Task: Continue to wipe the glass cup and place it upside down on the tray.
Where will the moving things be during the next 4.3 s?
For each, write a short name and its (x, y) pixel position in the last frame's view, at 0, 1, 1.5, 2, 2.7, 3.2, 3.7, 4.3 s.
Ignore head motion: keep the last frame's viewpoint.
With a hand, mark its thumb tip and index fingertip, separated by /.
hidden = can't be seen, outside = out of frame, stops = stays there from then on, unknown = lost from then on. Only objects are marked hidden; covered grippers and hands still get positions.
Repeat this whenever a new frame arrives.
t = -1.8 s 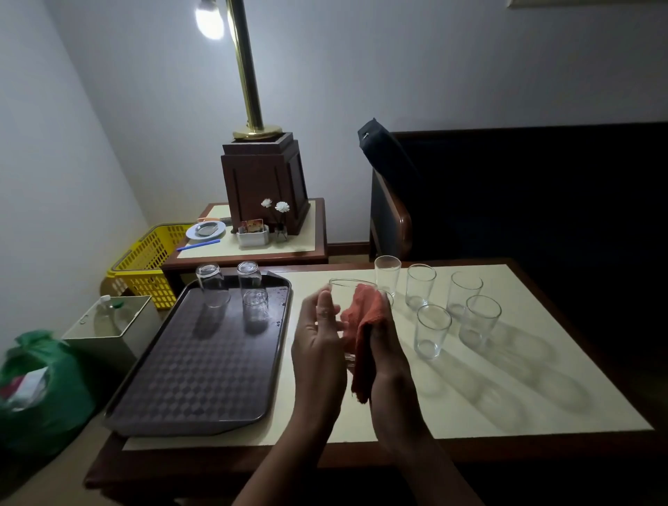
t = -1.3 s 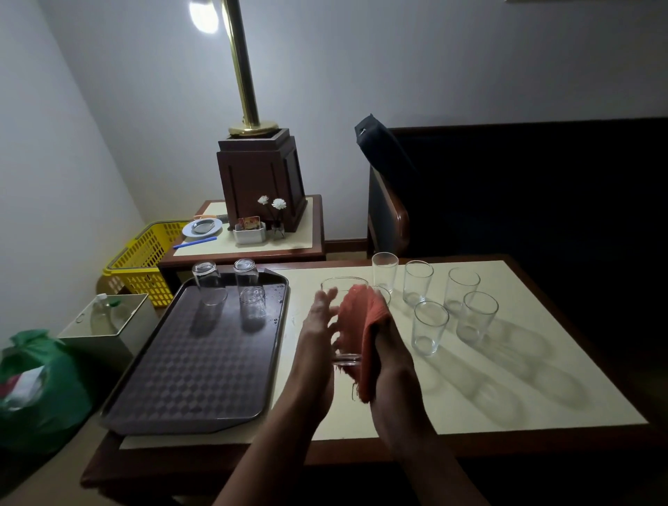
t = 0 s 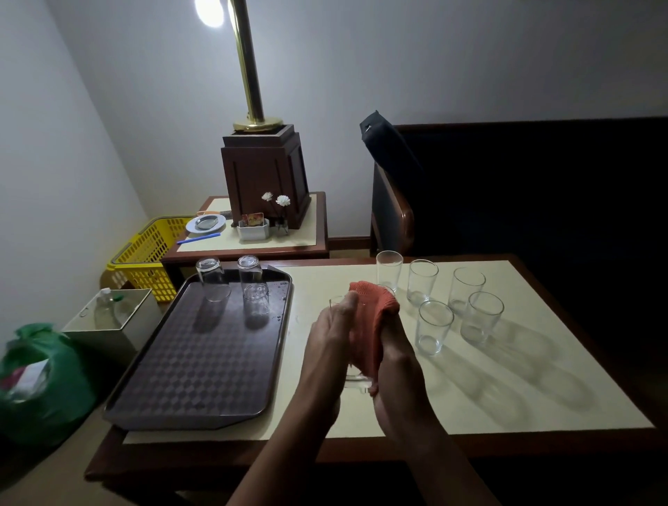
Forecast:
red cloth: (369, 321) (381, 311) (361, 310) (350, 318) (350, 305) (354, 334) (338, 329) (335, 332)
clear glass cup: (353, 339) (349, 299) (347, 327) (337, 325) (336, 337) (256, 313) (198, 301) (196, 278)
left hand: (348, 294)/(366, 307) (328, 296)/(336, 287) (315, 293)/(364, 304) (304, 289)/(333, 295) (343, 308)/(344, 302) (264, 326)/(246, 311) (210, 305)/(193, 284) (204, 282)/(191, 259)
right hand: (382, 306)/(352, 299) (403, 295)/(373, 280) (366, 300)/(359, 272) (365, 303)/(353, 284) (357, 300)/(344, 287) (365, 321)/(355, 308) (348, 317)/(337, 307) (346, 318)/(334, 311)

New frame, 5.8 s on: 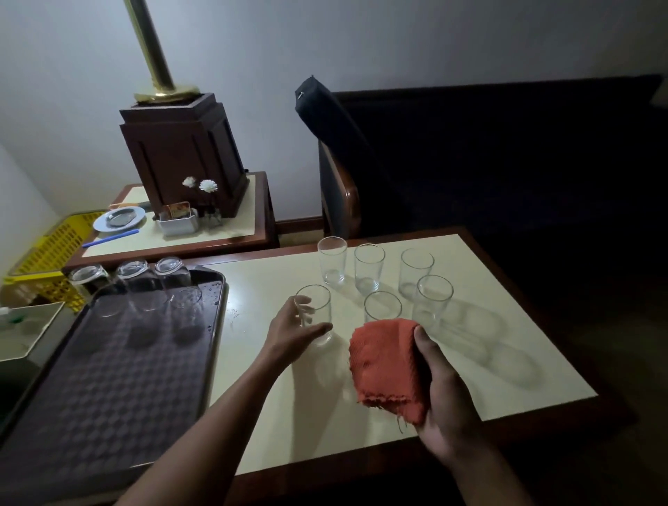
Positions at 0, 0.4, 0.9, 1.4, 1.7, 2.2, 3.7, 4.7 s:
red cloth: (386, 367) (317, 330) (279, 373) (248, 419) (284, 358) (272, 358) (289, 384) (295, 369)
clear glass cup: (315, 313) (291, 338) (266, 344) (248, 357) (268, 377) (260, 395) (263, 379) (245, 366)
left hand: (331, 327)/(311, 305) (303, 333)/(319, 337) (232, 317)/(275, 323) (209, 316)/(254, 325) (219, 328)/(270, 334) (218, 329)/(277, 334) (253, 338)/(257, 322) (242, 348)/(242, 327)
right hand: (420, 327)/(387, 328) (317, 344)/(316, 306) (277, 413)/(282, 343) (242, 473)/(266, 369) (287, 367)/(298, 302) (271, 375)/(289, 306) (302, 356)/(278, 333) (306, 401)/(288, 376)

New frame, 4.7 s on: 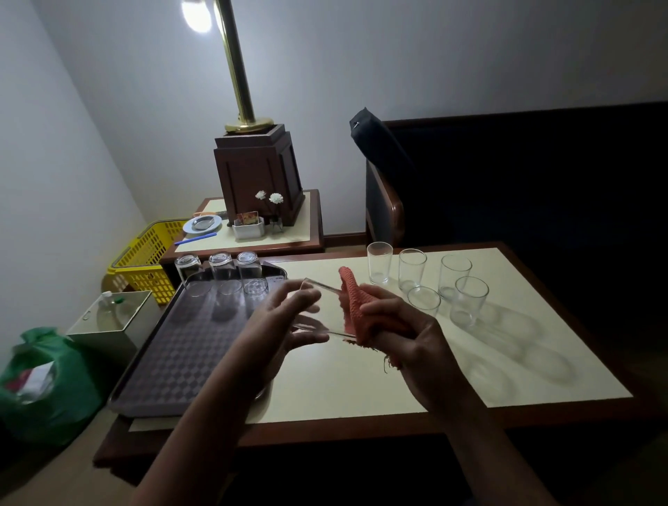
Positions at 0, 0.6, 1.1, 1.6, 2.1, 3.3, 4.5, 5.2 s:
red cloth: (361, 313) (362, 313) (366, 335) (349, 342) (351, 308) (310, 329) (329, 314) (469, 334)
clear glass cup: (326, 310) (336, 316) (340, 308) (325, 316) (330, 313) (299, 302) (190, 293) (190, 295)
left hand: (324, 297)/(321, 287) (336, 302)/(330, 289) (342, 322)/(314, 283) (341, 290)/(341, 290) (322, 285)/(349, 285) (300, 294)/(295, 294) (202, 297)/(181, 274) (429, 336)/(407, 300)
right hand: (367, 339)/(357, 315) (369, 316)/(366, 288) (377, 307)/(370, 296) (342, 322)/(344, 303) (347, 321)/(356, 287) (316, 320)/(313, 303) (339, 295)/(330, 292) (492, 310)/(471, 308)

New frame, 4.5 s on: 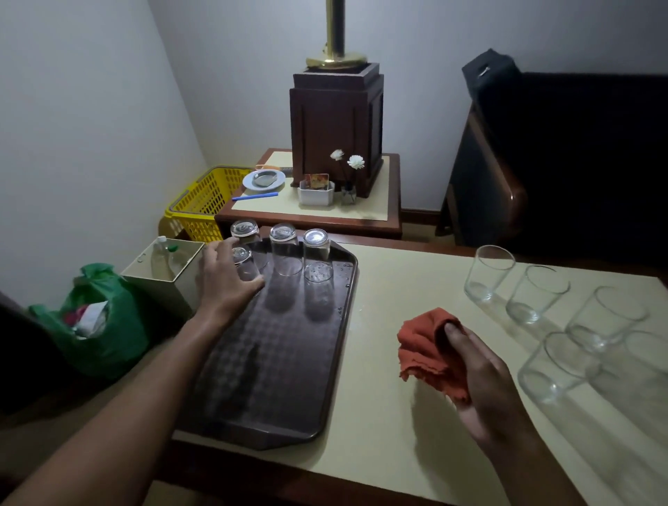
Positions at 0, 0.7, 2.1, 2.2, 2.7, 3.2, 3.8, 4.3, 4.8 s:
red cloth: (430, 353) outside outside (626, 464) (651, 472) (628, 444) (578, 484) (614, 497) (602, 504)
clear glass cup: (556, 367) (561, 371) (542, 424) (550, 452) (528, 426) (548, 438) (550, 426) (514, 392) (491, 389)
left hand: (260, 281)/(239, 247) (573, 414)/(535, 344) (541, 387)/(563, 404) (570, 413)/(543, 404) (497, 375)/(509, 370) (524, 366)/(537, 363) (524, 352)/(536, 360) (488, 342)/(508, 335) (473, 346)/(490, 329)
right hand: (451, 330)/(433, 319) outside outside/(622, 466) (652, 476)/(644, 438) (659, 499)/outside (667, 482)/(667, 394) (619, 475)/(633, 406) outside/(617, 436) outside/(640, 445)

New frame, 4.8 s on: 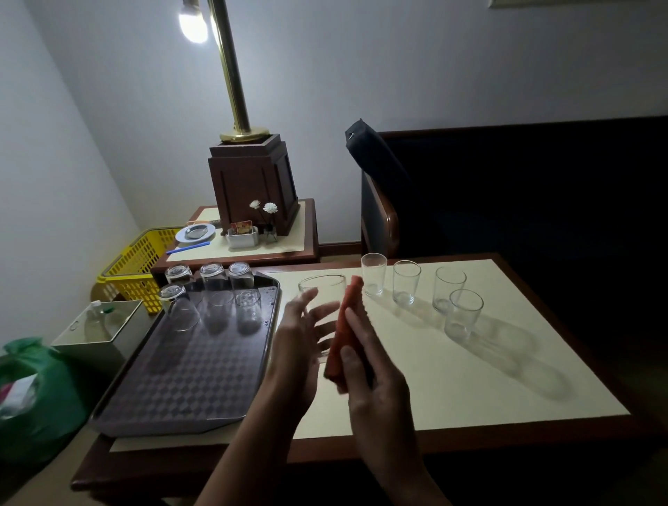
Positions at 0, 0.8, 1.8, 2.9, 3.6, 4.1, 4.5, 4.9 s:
red cloth: (343, 334) (354, 308) (372, 322) (322, 331) (344, 329) (360, 330) (469, 339) (551, 353)
clear glass cup: (324, 316) (339, 334) (340, 316) (306, 319) (217, 309) stops
left hand: (307, 292)/(326, 287) (338, 300)/(343, 295) (337, 327)/(330, 314) (296, 306)/(316, 313) (234, 313)/(211, 299) (244, 321)/(216, 303) (410, 314)/(401, 295) (482, 326)/(454, 309)
right hand: (343, 348)/(352, 303) (366, 309)/(366, 272) (380, 315)/(384, 288) (326, 335)/(327, 309) (350, 319)/(349, 306) (368, 320)/(368, 307) (479, 329)/(483, 314) (562, 340)/(572, 326)

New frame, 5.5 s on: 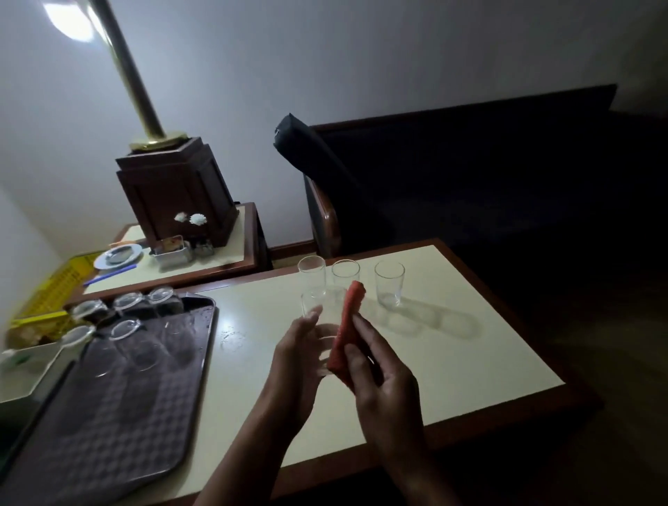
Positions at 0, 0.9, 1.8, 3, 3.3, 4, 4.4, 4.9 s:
red cloth: (347, 334) (193, 376) (169, 403) (190, 369) (197, 378) (241, 387) (218, 382) (226, 410)
clear glass cup: (324, 329) (192, 354) (183, 365) (194, 369) (205, 376) (198, 355) (193, 385) (202, 413)
left hand: (319, 314)/(340, 316) (150, 336)/(192, 328) (135, 344)/(189, 337) (144, 339)/(208, 329) (151, 350)/(218, 342) (185, 363)/(194, 331) (166, 356)/(216, 330) (216, 370)/(225, 358)
right hand: (353, 346)/(357, 306) (185, 406)/(192, 342) (165, 419)/(183, 354) (199, 389)/(210, 326) (207, 379)/(214, 328) (252, 365)/(257, 336) (225, 357)/(220, 324) (210, 429)/(189, 329)

